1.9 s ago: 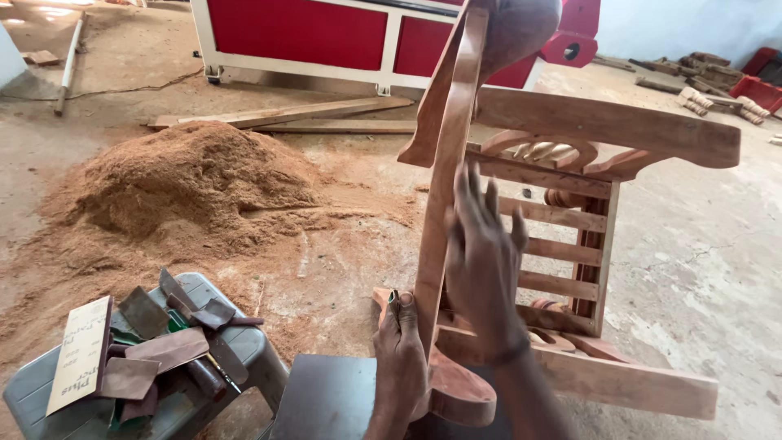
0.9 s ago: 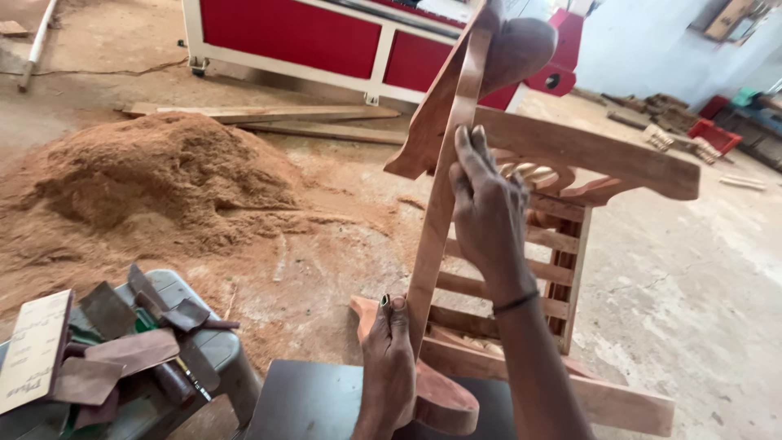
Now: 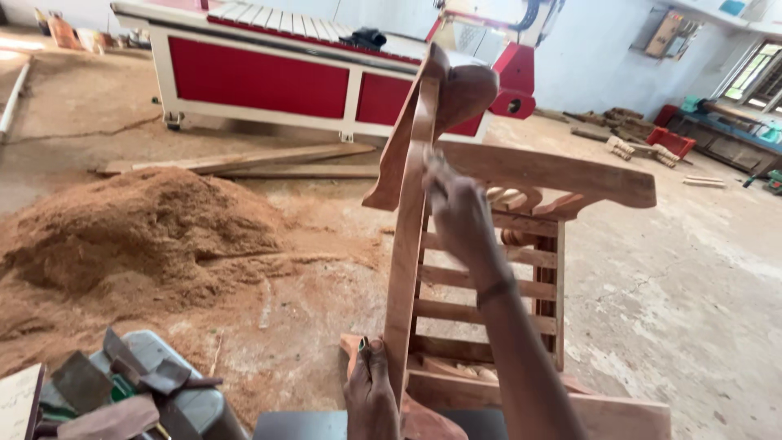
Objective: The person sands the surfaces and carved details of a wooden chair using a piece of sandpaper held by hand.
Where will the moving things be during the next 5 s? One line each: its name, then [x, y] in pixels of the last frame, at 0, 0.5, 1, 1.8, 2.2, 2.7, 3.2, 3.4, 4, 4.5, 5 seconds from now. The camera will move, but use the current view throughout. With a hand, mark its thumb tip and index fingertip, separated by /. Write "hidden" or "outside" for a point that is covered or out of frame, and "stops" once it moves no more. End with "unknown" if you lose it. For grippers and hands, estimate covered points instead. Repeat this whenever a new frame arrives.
folded green-backed sandpaper: [363, 345] [361, 350] [357, 364] [351, 356] [352, 352] [350, 348] [85, 368] [182, 342] [380, 320] [382, 326] [375, 323]
small brown sandpaper piece: [424, 182] [422, 199] [419, 216] [419, 192] [418, 179] [418, 162] [417, 164] [414, 165] [418, 166] [423, 169] [421, 151]
left hand: [373, 343]/[385, 346] [372, 346]/[376, 341] [371, 341]/[379, 339] [363, 343]/[371, 341] [365, 346]/[388, 347] [360, 342]/[387, 344] [11, 358]/[92, 317] [143, 331]/[193, 305] [388, 308]/[381, 292] stops
right hand: [431, 195]/[428, 172] [435, 218]/[421, 189] [422, 239]/[412, 210] [430, 228]/[417, 198] [421, 211]/[411, 178] [422, 201]/[412, 174] [419, 196]/[410, 169] [418, 196]/[410, 169] [422, 197]/[416, 167] [416, 195]/[406, 167] [423, 177]/[415, 156]

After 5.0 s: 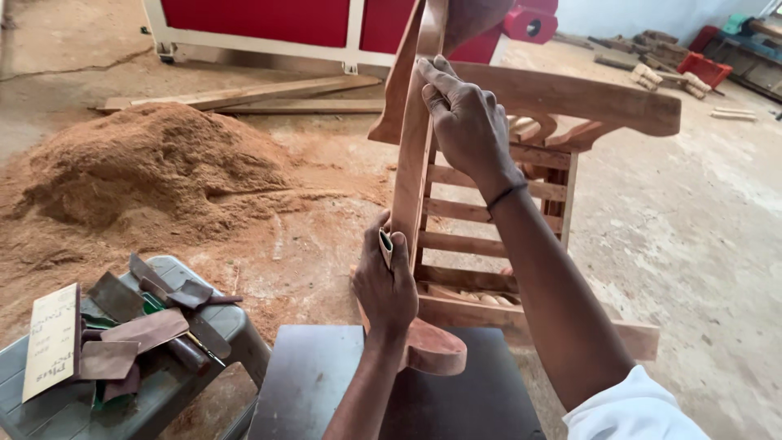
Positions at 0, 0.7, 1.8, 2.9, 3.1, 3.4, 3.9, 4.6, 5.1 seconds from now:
small brown sandpaper piece: [430, 62] hidden hidden [440, 57] [439, 102] [437, 111] [433, 125] [426, 149] [394, 195]
right hand: [432, 91]/[424, 69] [426, 111]/[423, 91] [425, 119]/[426, 92] [431, 73]/[425, 59] [447, 118]/[433, 105] [429, 74]/[422, 55] [435, 123]/[429, 99] [422, 184]/[414, 151] [410, 228]/[392, 202]

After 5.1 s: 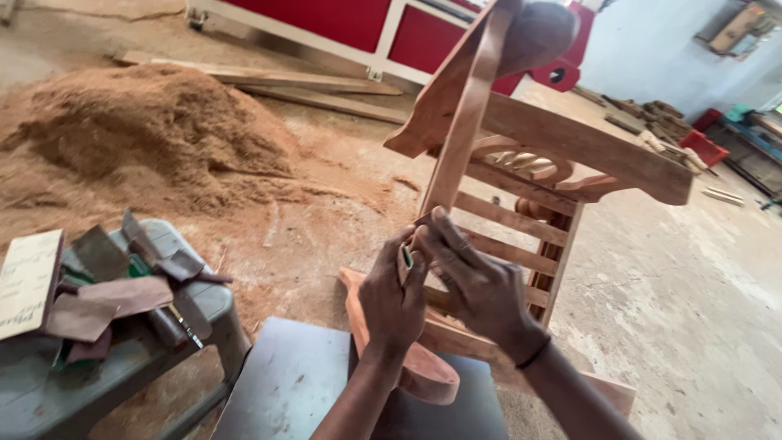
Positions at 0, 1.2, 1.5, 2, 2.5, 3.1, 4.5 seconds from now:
folded green-backed sandpaper: [406, 260] [395, 274] [390, 261] [385, 266] [378, 266] [382, 267] [371, 266]
small brown sandpaper piece: [428, 220] [424, 256] [434, 206] [452, 115] [441, 171] [429, 235] hidden
left hand: [415, 252]/[408, 231] [403, 264]/[400, 233] [398, 252]/[397, 229] [397, 256]/[397, 235] [390, 258]/[388, 235] [395, 257]/[395, 234] [390, 260]/[397, 239]
right hand: [436, 256]/[426, 226] [438, 288]/[417, 266] [452, 235]/[436, 209] [469, 158]/[455, 129] [490, 134]/[473, 104] [444, 271]/[423, 247] [440, 229]/[449, 187]

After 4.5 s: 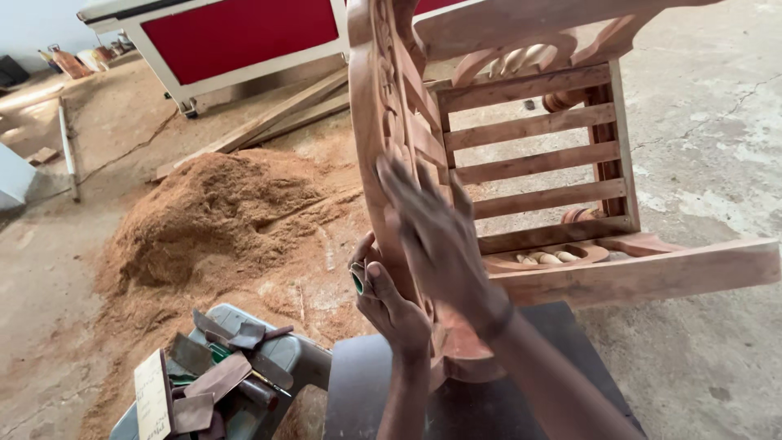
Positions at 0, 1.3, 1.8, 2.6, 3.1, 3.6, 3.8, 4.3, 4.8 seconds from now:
folded green-backed sandpaper: [358, 277] [372, 266] [378, 268] [386, 269] [384, 272] [384, 274] [382, 267] [381, 274] [381, 281]
small brown sandpaper piece: hidden hidden [389, 123] hidden hidden [386, 63] [389, 45] [385, 58] [376, 72]
left hand: [369, 266]/[378, 235] [381, 253]/[383, 232] [387, 251]/[382, 231] [391, 253]/[390, 234] stops
right hand: [396, 215]/[387, 168] [391, 202]/[382, 154] [379, 152]/[375, 106] [403, 97]/[395, 82] [403, 87]/[390, 72] [395, 90]/[389, 77] [396, 75]/[381, 74] [386, 75]/[374, 50] [395, 95]/[383, 79]

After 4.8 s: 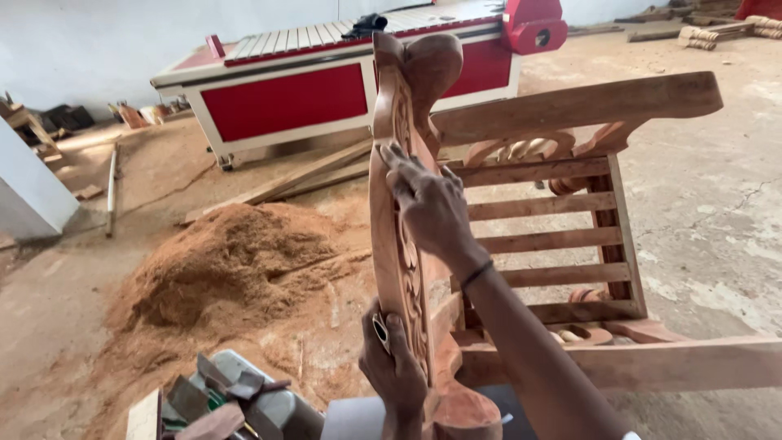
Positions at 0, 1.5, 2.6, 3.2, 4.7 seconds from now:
folded green-backed sandpaper: [380, 331] [378, 311] [373, 315] [365, 318] [365, 329]
small brown sandpaper piece: [389, 148] [401, 138] [393, 234] [395, 258] [394, 257]
right hand: [403, 167]/[395, 153] [416, 173]/[408, 150] [396, 240]/[400, 233] [392, 260]/[400, 265] [402, 268]/[408, 270]

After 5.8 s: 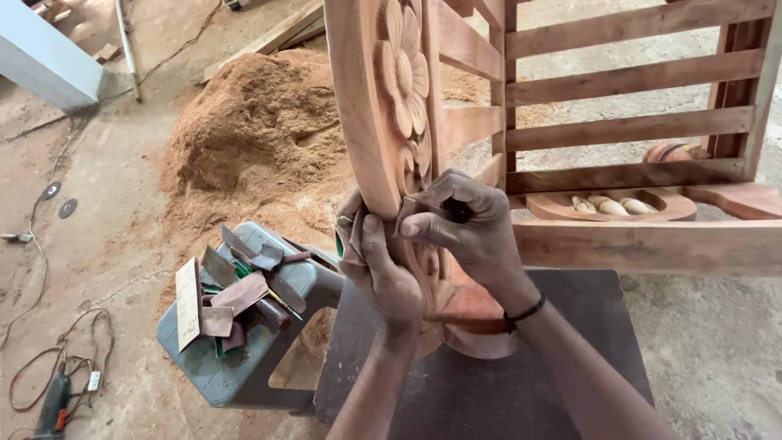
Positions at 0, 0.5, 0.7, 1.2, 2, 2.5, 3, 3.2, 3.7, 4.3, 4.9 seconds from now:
folded green-backed sandpaper: [345, 241] [341, 236] [334, 240] [343, 234] [344, 234] [349, 228] [341, 226] [343, 228] [342, 231] [349, 226] outside
small brown sandpaper piece: [408, 214] [393, 213] [392, 216] [409, 242] [401, 225] [387, 175] [367, 85] [369, 74] [363, 52] outside outside
left hand: [363, 215]/[377, 184] [362, 217]/[371, 185] [353, 222]/[362, 194] [352, 213]/[366, 182] [353, 216]/[365, 184] [374, 209]/[376, 179] [373, 210]/[371, 182] [370, 212]/[373, 184] [370, 214]/[369, 187] [371, 208]/[375, 184] outside
right hand: [393, 201]/[410, 195] [398, 210]/[416, 200] [393, 229]/[421, 216] [387, 244]/[419, 228] [389, 216]/[420, 211] [388, 168]/[401, 166] [375, 85]/[381, 88] [371, 83]/[381, 84] [364, 60]/[375, 68] outside outside

